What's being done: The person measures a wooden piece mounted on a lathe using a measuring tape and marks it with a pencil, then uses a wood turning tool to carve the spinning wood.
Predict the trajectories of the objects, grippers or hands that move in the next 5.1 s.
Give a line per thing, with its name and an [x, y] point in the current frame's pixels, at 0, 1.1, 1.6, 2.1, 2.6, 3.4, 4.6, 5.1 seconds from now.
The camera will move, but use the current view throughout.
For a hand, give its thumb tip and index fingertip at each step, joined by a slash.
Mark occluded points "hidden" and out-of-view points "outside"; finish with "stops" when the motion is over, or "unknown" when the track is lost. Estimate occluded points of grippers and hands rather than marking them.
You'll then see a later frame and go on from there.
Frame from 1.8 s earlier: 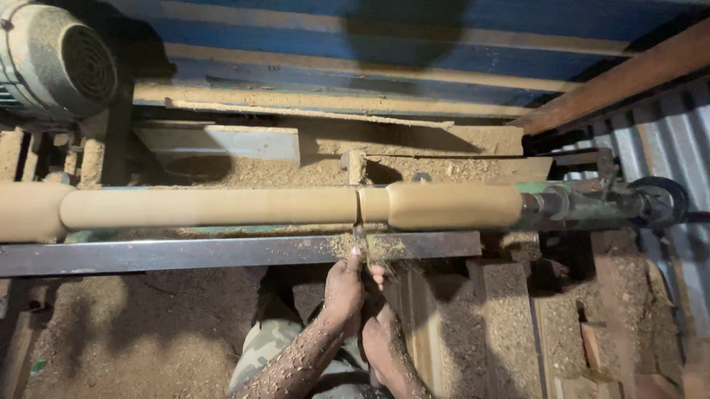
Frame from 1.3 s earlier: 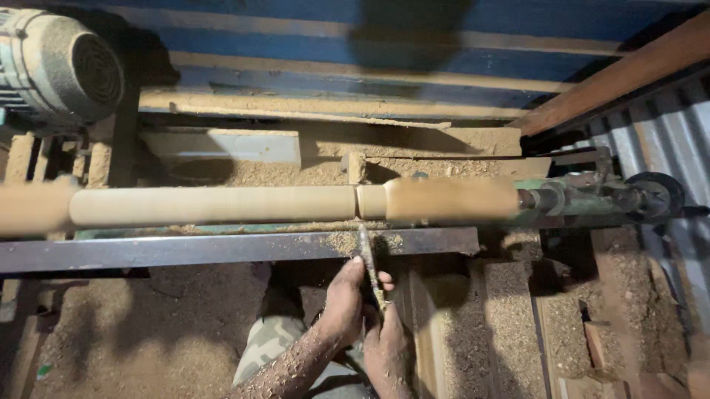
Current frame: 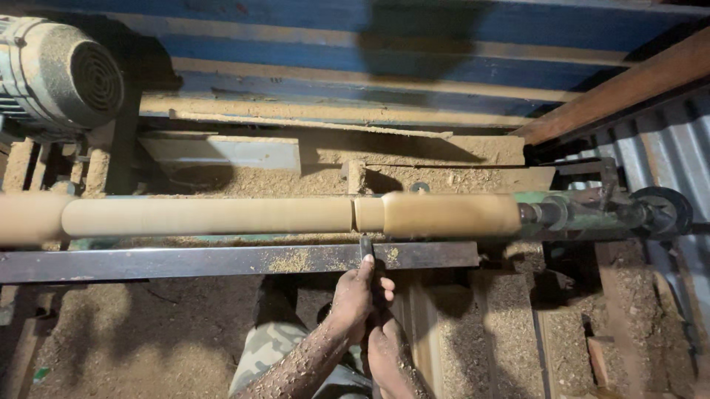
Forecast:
right hand: [373, 319]/[367, 301] [376, 310]/[377, 290] [373, 331]/[380, 321] [371, 319]/[366, 298] unknown

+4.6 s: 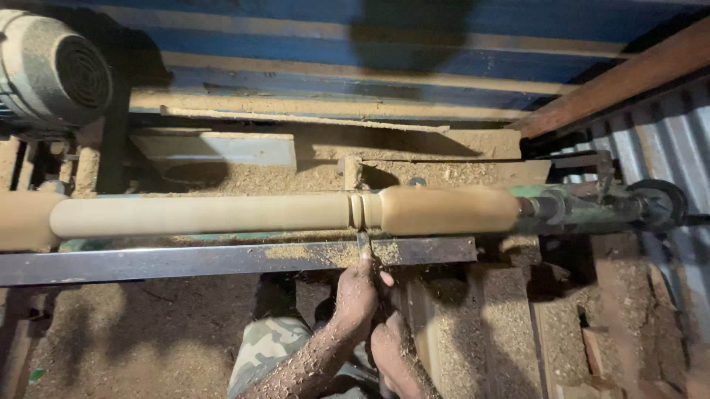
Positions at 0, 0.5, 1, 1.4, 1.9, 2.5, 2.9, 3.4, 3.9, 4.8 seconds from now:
metal wood turning chisel: [376, 285] [375, 288] [375, 286] [368, 282] [363, 284] [345, 292] [269, 299] [254, 293] stops
left hand: [365, 254]/[384, 278] [364, 260]/[383, 275] [360, 254]/[385, 271] [356, 257]/[379, 277] [352, 258]/[374, 276] [305, 281]/[336, 291] [251, 276]/[272, 276] [244, 264]/[263, 279] [244, 264]/[262, 278] [245, 263]/[267, 282]

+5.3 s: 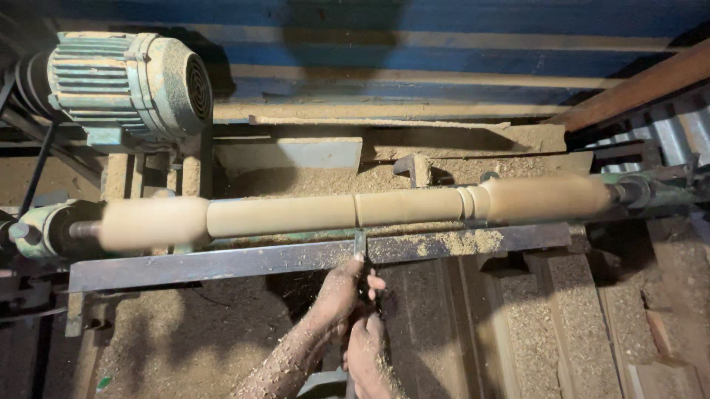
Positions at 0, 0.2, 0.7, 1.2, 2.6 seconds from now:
right hand: [361, 314]/[358, 312] [367, 310]/[361, 307] [369, 308]/[368, 292] [377, 311]/[371, 297] [375, 317]/[369, 302]

